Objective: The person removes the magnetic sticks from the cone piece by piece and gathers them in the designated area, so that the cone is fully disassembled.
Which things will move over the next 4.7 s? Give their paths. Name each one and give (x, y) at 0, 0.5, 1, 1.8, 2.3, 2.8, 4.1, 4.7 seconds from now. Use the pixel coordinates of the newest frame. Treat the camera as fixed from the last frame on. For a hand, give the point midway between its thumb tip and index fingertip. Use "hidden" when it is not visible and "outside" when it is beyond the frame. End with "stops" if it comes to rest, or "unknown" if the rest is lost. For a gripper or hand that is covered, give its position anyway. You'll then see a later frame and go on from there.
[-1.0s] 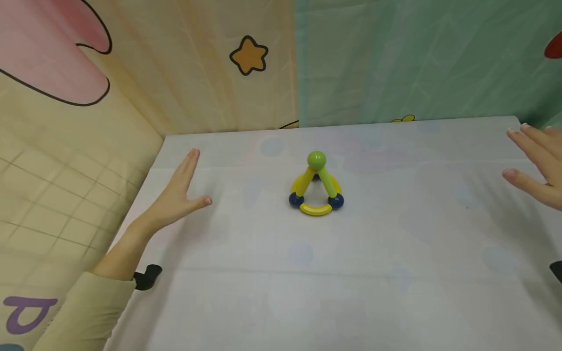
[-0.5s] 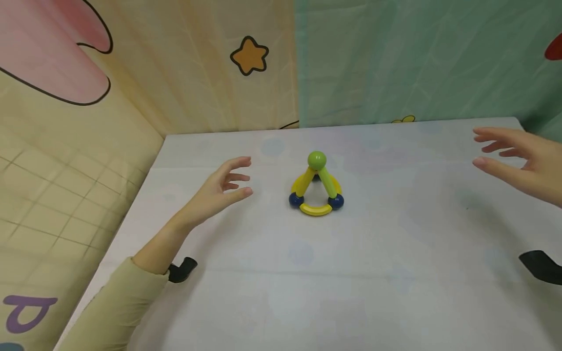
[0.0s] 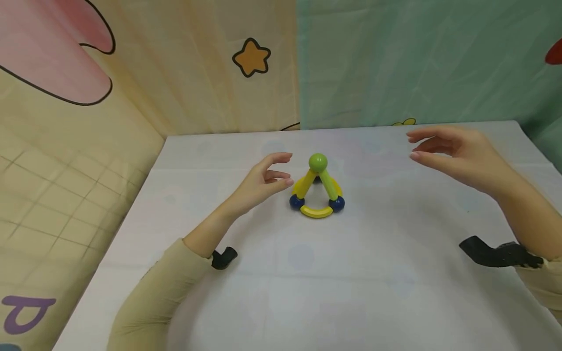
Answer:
green magnetic ball: (318, 163) (318, 163) (318, 163) (318, 163) (318, 163) (317, 151) (377, 147) (381, 155)
left hand: (290, 169) (311, 168) (320, 168) (320, 168) (320, 167) (330, 173) stops
right hand: (411, 147) (341, 159) (316, 164) (312, 166) (312, 165) (314, 151) (373, 144) (378, 153)

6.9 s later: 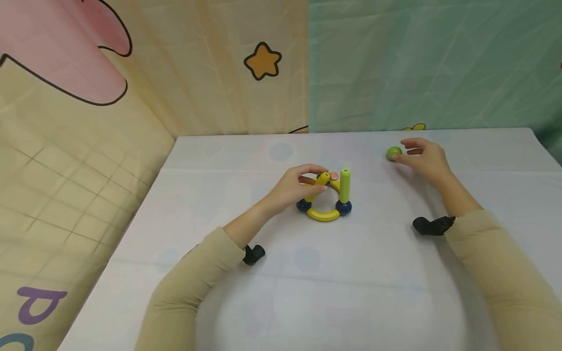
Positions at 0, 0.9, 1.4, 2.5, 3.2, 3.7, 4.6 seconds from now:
lime green magnetic stick: (345, 185) (345, 185) (345, 185) (346, 184) (350, 178) (360, 170) (383, 155)
left hand: (326, 181) (307, 195) stops
right hand: (397, 148) (359, 183) (342, 195) (341, 197) (344, 191) (353, 182) (378, 166)

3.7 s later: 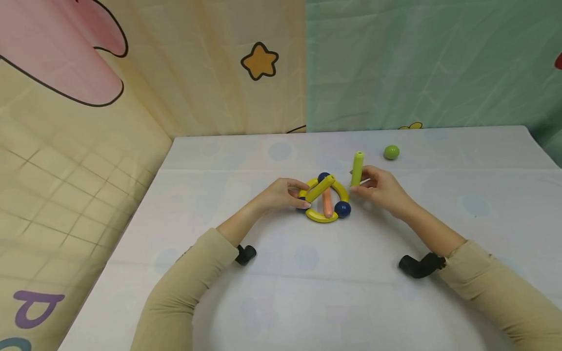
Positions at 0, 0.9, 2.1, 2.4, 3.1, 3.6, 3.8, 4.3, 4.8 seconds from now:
lime green magnetic stick: (357, 170) (380, 155) (370, 152) stops
right hand: (351, 182) (376, 165) (372, 162) (371, 162) (360, 170) (330, 185) (325, 187) (324, 182) (324, 182)

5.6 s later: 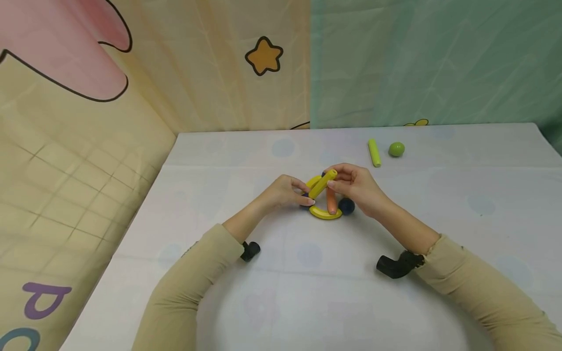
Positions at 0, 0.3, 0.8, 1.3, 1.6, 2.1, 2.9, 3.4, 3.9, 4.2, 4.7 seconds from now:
yellow straight magnetic stick: (322, 184) (322, 183) (322, 184) (358, 150) (362, 150) (371, 148) (365, 151) (362, 151) (362, 151) (339, 156) (339, 156)
right hand: (325, 178) (326, 178) (327, 175) (362, 140) (365, 140) (374, 137) (368, 139) (363, 138) (364, 138) (363, 140) (361, 148)

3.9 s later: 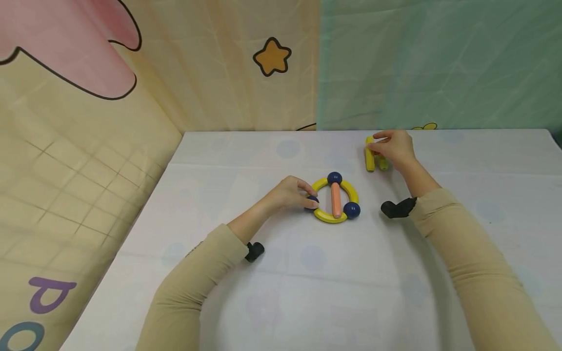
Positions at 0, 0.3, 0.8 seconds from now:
yellow straight magnetic stick: (370, 154) (346, 158) (346, 158)

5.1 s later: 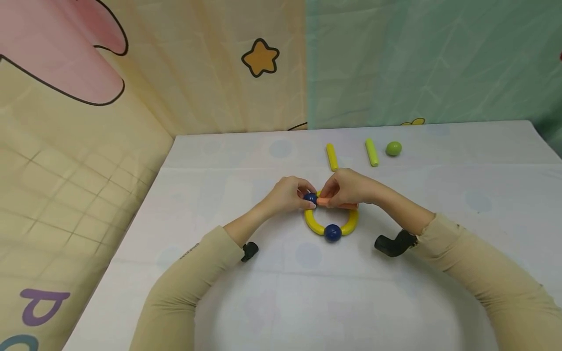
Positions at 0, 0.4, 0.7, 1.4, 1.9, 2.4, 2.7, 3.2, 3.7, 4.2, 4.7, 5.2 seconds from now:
orange magnetic stick: (337, 204) (338, 204) (337, 204) (337, 205) (361, 193) (369, 182) (370, 174) (361, 161) (352, 157) (349, 155) (349, 158) (344, 159)
right hand: (323, 203) (323, 204) (323, 204) (324, 205) (345, 191) (357, 173) (359, 162) (354, 149) (348, 145) (346, 145) (346, 148) (351, 152)

